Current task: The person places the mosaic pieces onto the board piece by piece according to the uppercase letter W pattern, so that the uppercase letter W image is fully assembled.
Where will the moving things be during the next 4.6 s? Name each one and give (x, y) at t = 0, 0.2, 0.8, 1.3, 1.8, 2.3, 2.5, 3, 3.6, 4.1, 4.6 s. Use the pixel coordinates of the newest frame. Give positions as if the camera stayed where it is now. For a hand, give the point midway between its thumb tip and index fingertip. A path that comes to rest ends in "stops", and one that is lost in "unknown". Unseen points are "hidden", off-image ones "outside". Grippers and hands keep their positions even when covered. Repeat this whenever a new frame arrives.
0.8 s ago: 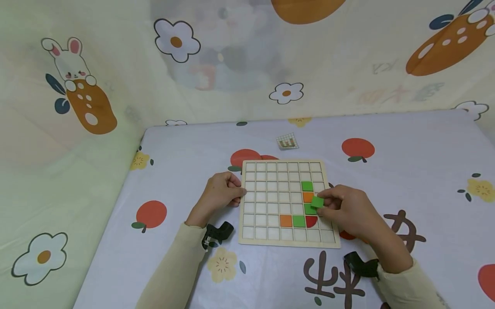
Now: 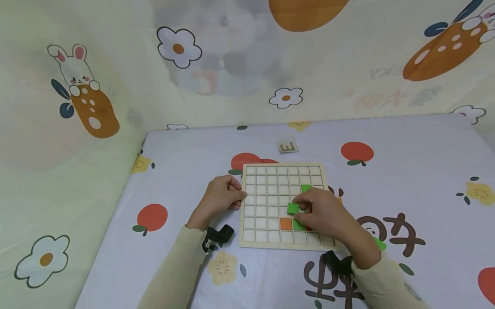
right hand: (300, 208) (297, 208) (293, 211) (293, 210) (292, 210) (292, 208) (297, 205) (326, 199) (343, 204) stops

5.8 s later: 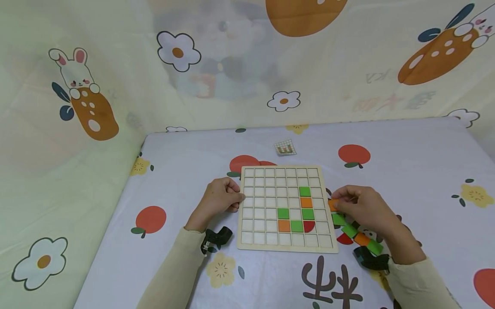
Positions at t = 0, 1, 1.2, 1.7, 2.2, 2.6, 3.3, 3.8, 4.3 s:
orange square tile: (334, 205) (334, 199) (331, 198) (317, 198) (303, 197) (292, 198) (283, 200) stops
right hand: (337, 200) (339, 200) (335, 199) (321, 198) (309, 197) (298, 197) (290, 200) stops

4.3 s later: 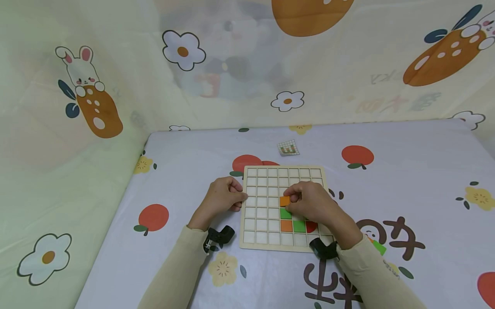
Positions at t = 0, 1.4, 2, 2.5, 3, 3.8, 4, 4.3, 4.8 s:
green square tile: (341, 221) (341, 221) (341, 221) (341, 221) (342, 220) (341, 211) (339, 209) stops
right hand: (292, 201) (294, 196) (332, 199) (344, 218) (345, 220) (343, 205) stops

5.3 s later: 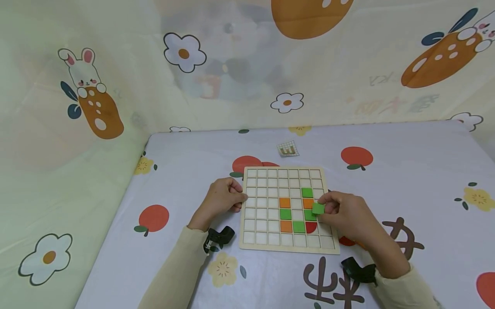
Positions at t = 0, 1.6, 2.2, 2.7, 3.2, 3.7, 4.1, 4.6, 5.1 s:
green square tile: (318, 209) (276, 223) stops
right hand: (324, 209) (289, 223) (285, 224) (284, 224) (284, 224) (283, 220) (309, 219) (345, 235) (349, 240)

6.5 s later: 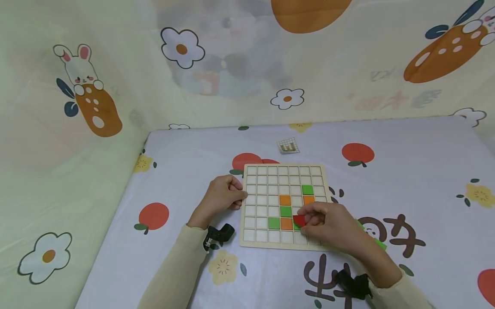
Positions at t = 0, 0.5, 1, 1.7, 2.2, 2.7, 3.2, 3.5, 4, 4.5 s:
red quarter-circle tile: (299, 221) (275, 217) (265, 218) (262, 221) stops
right hand: (305, 221) (284, 218) (274, 219) (272, 222) (272, 222) (272, 222) (273, 222) (273, 221) (274, 219) (288, 217)

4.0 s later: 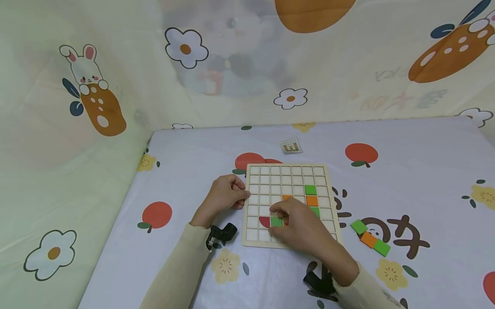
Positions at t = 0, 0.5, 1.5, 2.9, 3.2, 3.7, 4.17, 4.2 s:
green square tile: (359, 227) (359, 227) (359, 227) (345, 214) (342, 211) (326, 204) (302, 203) (300, 203)
right hand: (277, 219) (291, 217) (358, 218) (348, 211) (346, 210) (330, 205) (308, 203) (307, 203)

